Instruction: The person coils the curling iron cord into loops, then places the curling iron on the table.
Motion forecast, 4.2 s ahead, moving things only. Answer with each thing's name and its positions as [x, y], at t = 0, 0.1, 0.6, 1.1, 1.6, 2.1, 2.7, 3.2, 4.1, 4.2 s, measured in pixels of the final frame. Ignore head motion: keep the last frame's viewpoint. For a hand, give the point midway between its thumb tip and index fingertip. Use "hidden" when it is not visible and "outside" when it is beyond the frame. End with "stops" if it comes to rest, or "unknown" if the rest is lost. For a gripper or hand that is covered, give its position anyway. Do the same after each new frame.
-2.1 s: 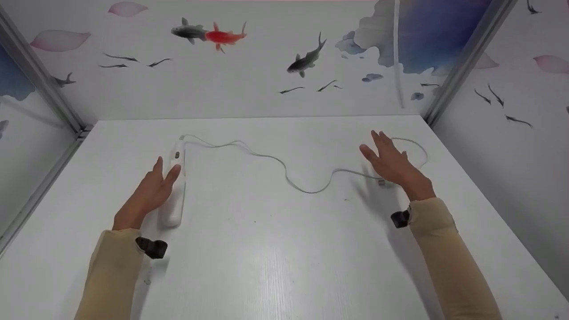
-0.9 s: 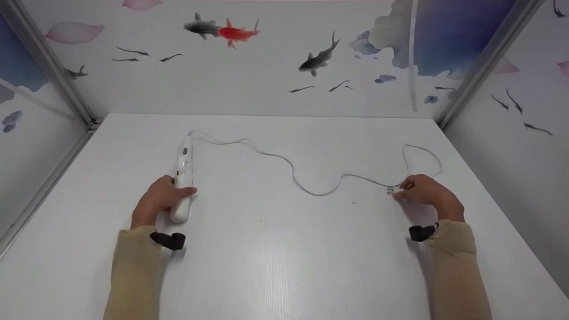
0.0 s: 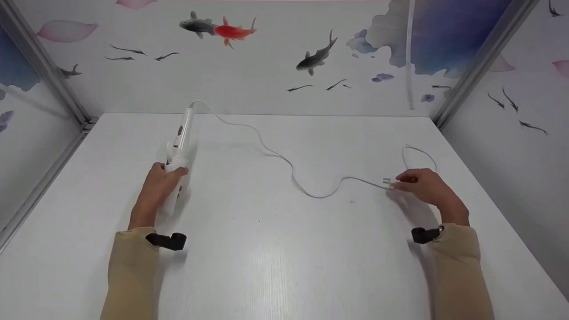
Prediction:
white curling iron: [176, 160] [177, 157] [175, 148] [189, 146] [216, 153] [237, 163] [244, 168] [243, 167] [245, 164] [248, 167]
white power cord with plug: [318, 196] [319, 196] [317, 196] [323, 196] [329, 194] [335, 190] [341, 181] [342, 181] [346, 226] [346, 227]
left hand: [183, 169] [184, 164] [183, 150] [200, 149] [226, 156] [247, 167] [253, 172] [252, 172] [255, 169] [260, 171]
right hand: [396, 185] [398, 184] [414, 184] [436, 183] [444, 188] [449, 189] [407, 159] [351, 153] [326, 172] [324, 178]

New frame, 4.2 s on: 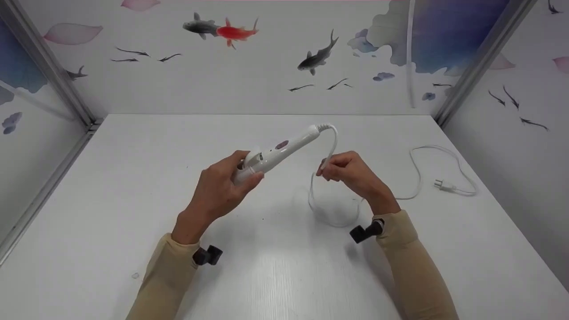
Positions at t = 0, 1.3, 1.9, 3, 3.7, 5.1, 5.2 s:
white curling iron: [252, 164] [263, 181] [258, 170] [272, 189] [257, 172] [278, 199] [277, 196]
white power cord with plug: [349, 223] [361, 226] [354, 231] [355, 203] [409, 205] stops
left hand: [263, 169] [271, 186] [266, 176] [278, 195] [264, 176] [282, 204] [281, 202]
right hand: [327, 175] [314, 174] [312, 184] [321, 176] [313, 186] [320, 182] [318, 179]

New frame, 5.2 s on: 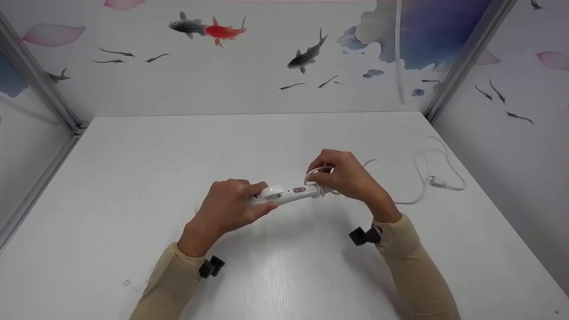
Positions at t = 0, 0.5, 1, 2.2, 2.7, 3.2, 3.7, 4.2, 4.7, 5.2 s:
white curling iron: [269, 196] [259, 178] [255, 171] [272, 198] [264, 184] [258, 177] [247, 166] [253, 169] [259, 181] [256, 178]
white power cord with plug: [400, 203] [379, 189] [379, 187] [361, 203] [325, 201] [325, 205] [318, 220] [321, 223] [331, 203] [305, 190]
left hand: [274, 202] [265, 182] [263, 176] [277, 202] [270, 189] [264, 181] [256, 169] [262, 173] [267, 184] [263, 180]
right hand: [310, 178] [303, 169] [302, 179] [309, 173] [305, 167] [302, 172] [309, 179] [308, 182] [304, 157] [295, 145]

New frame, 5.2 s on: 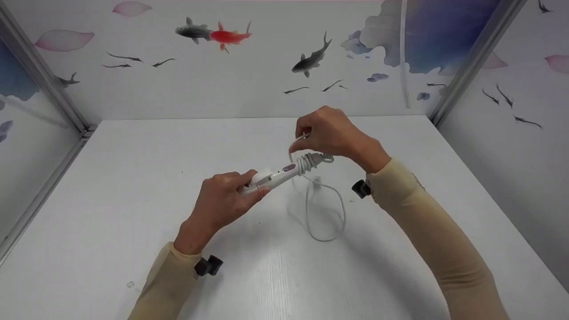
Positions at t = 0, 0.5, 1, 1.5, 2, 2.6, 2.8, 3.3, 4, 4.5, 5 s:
white curling iron: [260, 182] [243, 166] [239, 162] [244, 166] [257, 181] [266, 200] [267, 198] [260, 187] [250, 171] [254, 172] [267, 189]
white power cord with plug: [309, 194] [307, 184] [293, 191] [287, 181] [300, 174] [302, 176] [304, 177] [302, 171] [290, 166] [297, 170] [313, 178]
left hand: [267, 184] [250, 170] [246, 165] [252, 170] [263, 186] [272, 204] [273, 203] [264, 191] [256, 176] [264, 177] [273, 195]
right hand: [298, 149] [289, 148] [292, 164] [286, 180] [299, 182] [304, 180] [305, 178] [300, 168] [293, 174] [307, 186] [307, 182]

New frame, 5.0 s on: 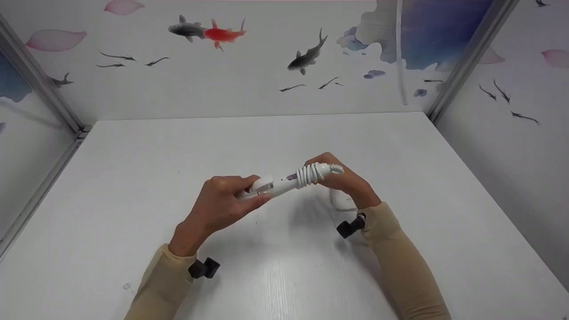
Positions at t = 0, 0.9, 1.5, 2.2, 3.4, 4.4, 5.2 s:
white curling iron: [262, 188] [262, 192] [254, 184] [246, 167] [251, 177] [267, 198] [253, 175]
white power cord with plug: [309, 176] [302, 174] [293, 169] [282, 156] [296, 164] [301, 187] [287, 155]
left hand: [269, 194] [266, 197] [257, 190] [250, 172] [258, 183] [268, 203] [257, 179]
right hand: [303, 180] [306, 168] [297, 167] [286, 166] [296, 172] [294, 177] [286, 162]

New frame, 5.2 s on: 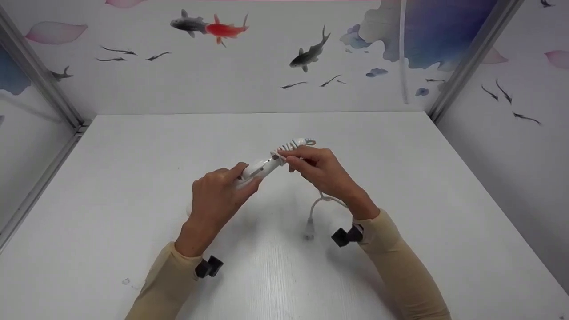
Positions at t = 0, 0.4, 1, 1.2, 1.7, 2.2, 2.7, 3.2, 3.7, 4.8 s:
white curling iron: [254, 172] [248, 166] [248, 162] [255, 171] [266, 194] [268, 199] [256, 193] [252, 192] [246, 172] [259, 166]
white power cord with plug: [289, 153] [282, 150] [281, 155] [293, 157] [306, 184] [304, 190] [293, 183] [286, 183] [276, 160] [292, 157]
left hand: [258, 176] [254, 170] [255, 168] [263, 175] [271, 198] [268, 205] [258, 199] [254, 196] [249, 177] [263, 172]
right hand: [288, 160] [289, 167] [284, 180] [289, 171] [297, 176] [297, 175] [297, 175] [291, 178] [278, 172] [288, 179]

